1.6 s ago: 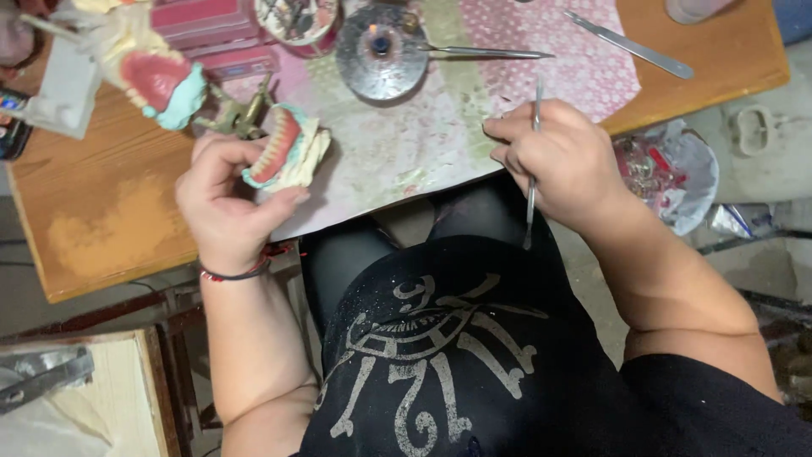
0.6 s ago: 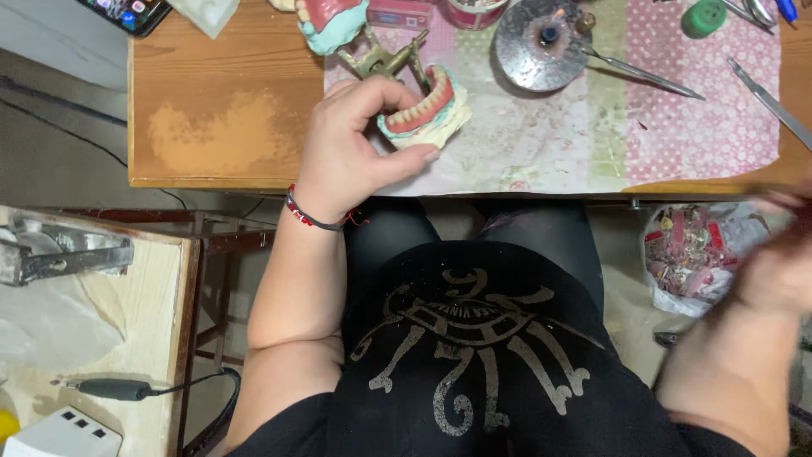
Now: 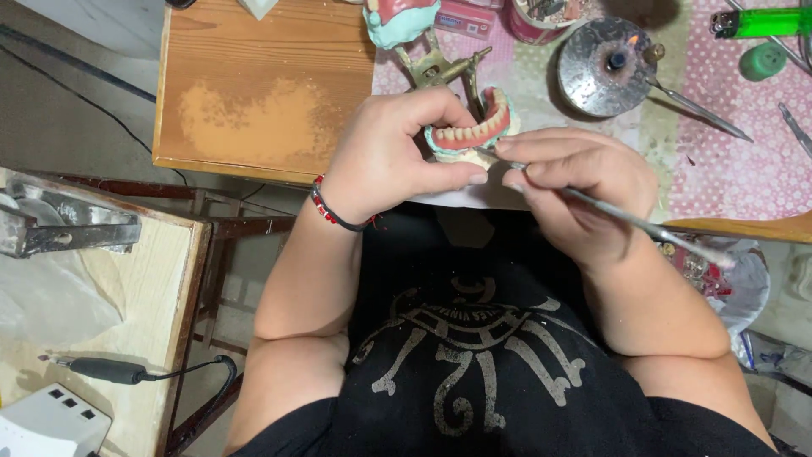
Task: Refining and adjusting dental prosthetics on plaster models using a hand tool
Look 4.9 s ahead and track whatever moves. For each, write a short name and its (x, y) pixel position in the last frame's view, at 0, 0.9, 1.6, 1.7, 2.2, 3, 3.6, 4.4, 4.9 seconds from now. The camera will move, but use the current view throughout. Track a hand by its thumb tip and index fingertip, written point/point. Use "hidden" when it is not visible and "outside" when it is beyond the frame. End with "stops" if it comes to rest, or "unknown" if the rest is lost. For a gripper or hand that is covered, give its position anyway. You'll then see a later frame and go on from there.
lower denture with pink gums: (477, 128) (480, 127) (480, 128) (481, 128) (484, 127) (316, 68) (305, 66) stops
brass articulator with plaster casts and upper denture: (441, 74) (438, 72) (436, 73) (436, 73) (437, 73) (427, 79) (427, 74) (467, 85) (461, 90)
double-ended metal wax carving tool: (603, 206) (623, 175) (653, 127) (656, 123) (662, 106) (720, 151) (776, 154) (764, 169) (727, 178)
left hand: (483, 172)/(465, 137) (481, 171)/(467, 137) (481, 176)/(460, 141) (482, 176)/(461, 141) (467, 158)/(468, 134) (320, 94)/(307, 86) (421, 49)/outside (481, 46)/(440, 27) (476, 62)/outside
right hand: (505, 179)/(530, 180) (518, 160)/(554, 161) (551, 130)/(588, 125) (553, 126)/(590, 121) (582, 98)/(610, 98) (650, 120)/(683, 130) (706, 134)/(729, 146) (670, 219)/(739, 158) (721, 175)/(708, 166)

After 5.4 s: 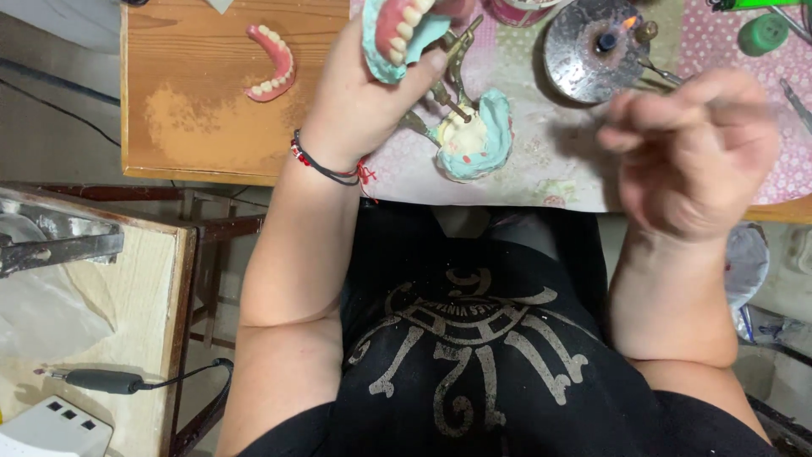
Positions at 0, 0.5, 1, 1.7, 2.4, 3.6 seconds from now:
brass articulator with plaster casts and upper denture: (438, 83) (444, 95) stops
double-ended metal wax carving tool: (665, 173) (603, 176) (587, 193) (588, 185) (583, 197) (583, 195)
left hand: (444, 56)/(439, 9) (430, 59)/(449, 42) (432, 67)/(437, 64) (433, 68)/(434, 61) (424, 67)/(424, 76) (427, 59)/(426, 79)
right hand: (687, 123)/(675, 108) (521, 169)/(547, 170) (507, 169)/(518, 185) (506, 169)/(529, 174) (503, 175)/(522, 183) (503, 171)/(520, 182)

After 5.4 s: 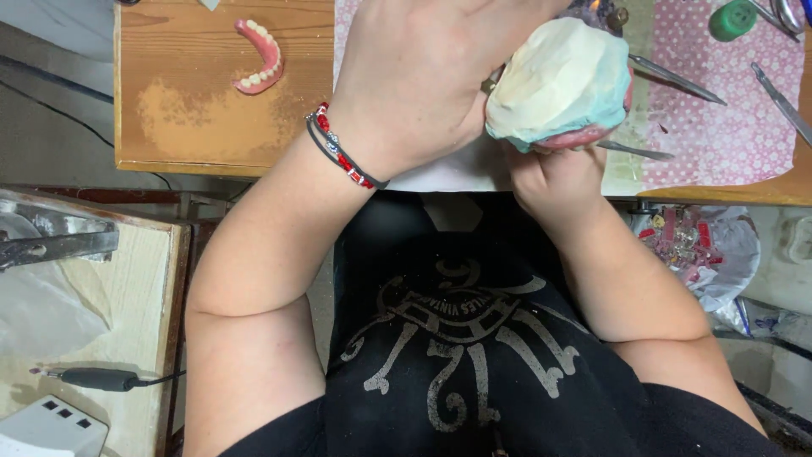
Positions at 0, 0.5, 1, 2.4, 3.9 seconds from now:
brass articulator with plaster casts and upper denture: hidden hidden (569, 97) (395, 54) (402, 63)
double-ended metal wax carving tool: (615, 147) (658, 114) hidden (621, 116) (567, 177)
right hand: (536, 140)/(525, 142) (532, 130)/(523, 131) (541, 154)/(534, 152) (544, 108)/(564, 120) (538, 137)/(538, 110)

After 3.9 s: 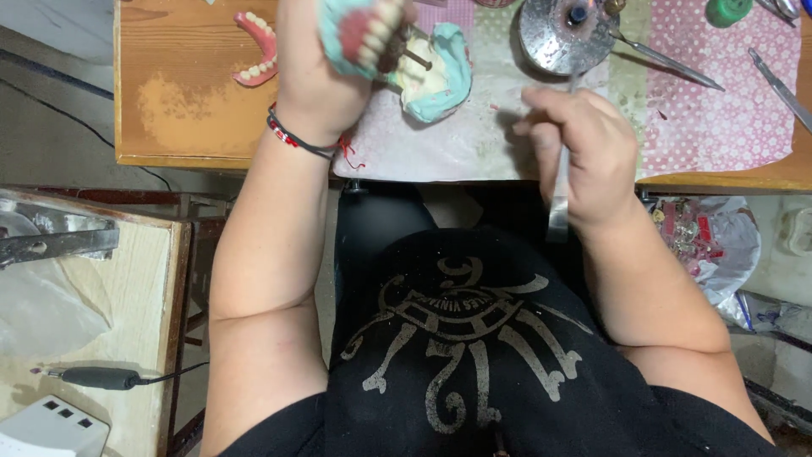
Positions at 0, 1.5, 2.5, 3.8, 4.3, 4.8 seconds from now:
double-ended metal wax carving tool: (563, 165) (498, 189) (508, 185) (525, 185) (522, 189) (528, 177)
left hand: (381, 14)/(404, 8) outside/(376, 8) outside outside outside (404, 1)/outside
right hand: (534, 126)/(533, 100) (460, 135)/(480, 157) (480, 130)/(490, 152) (466, 145)/(484, 160) (458, 156)/(482, 169) (470, 136)/(490, 152)

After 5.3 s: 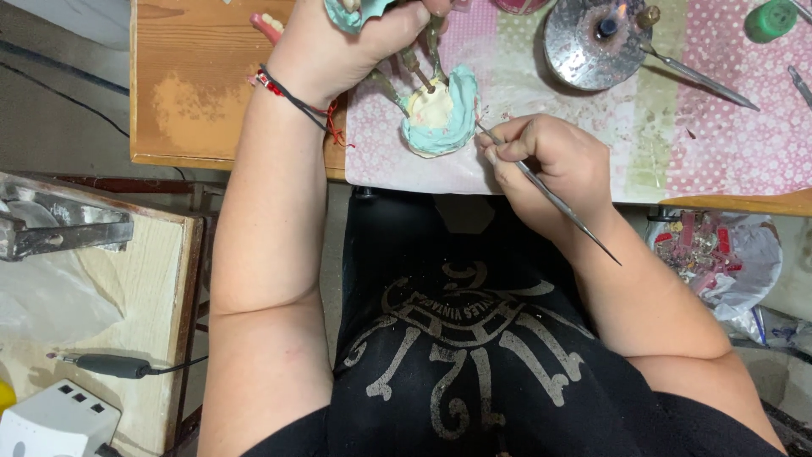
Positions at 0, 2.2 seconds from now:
double-ended metal wax carving tool: (547, 192) (557, 157)
left hand: (423, 7)/(440, 5) (414, 18)/(394, 49)
right hand: (492, 147)/(509, 164) (501, 122)/(507, 118)

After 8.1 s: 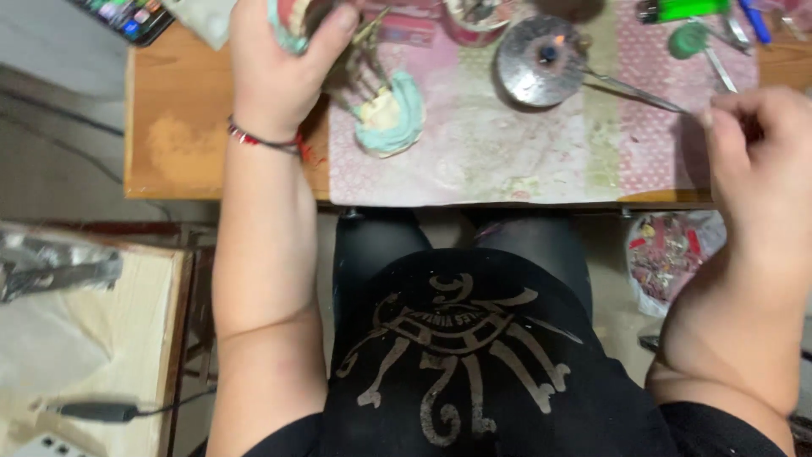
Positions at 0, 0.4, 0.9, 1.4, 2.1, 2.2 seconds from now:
brass articulator with plaster casts and upper denture: (355, 70) (389, 80) (433, 101) (426, 114) (438, 120) (439, 116)
double-ended metal wax carving tool: hidden hidden hidden hidden (654, 143) (645, 115)
left hand: (353, 6)/outside (394, 60)/outside (393, 98)/(420, 14) (396, 109)/(433, 32) (398, 110)/(456, 41) (397, 102)/(456, 41)
right hand: (708, 120)/(711, 120) (745, 114)/(751, 106) unknown

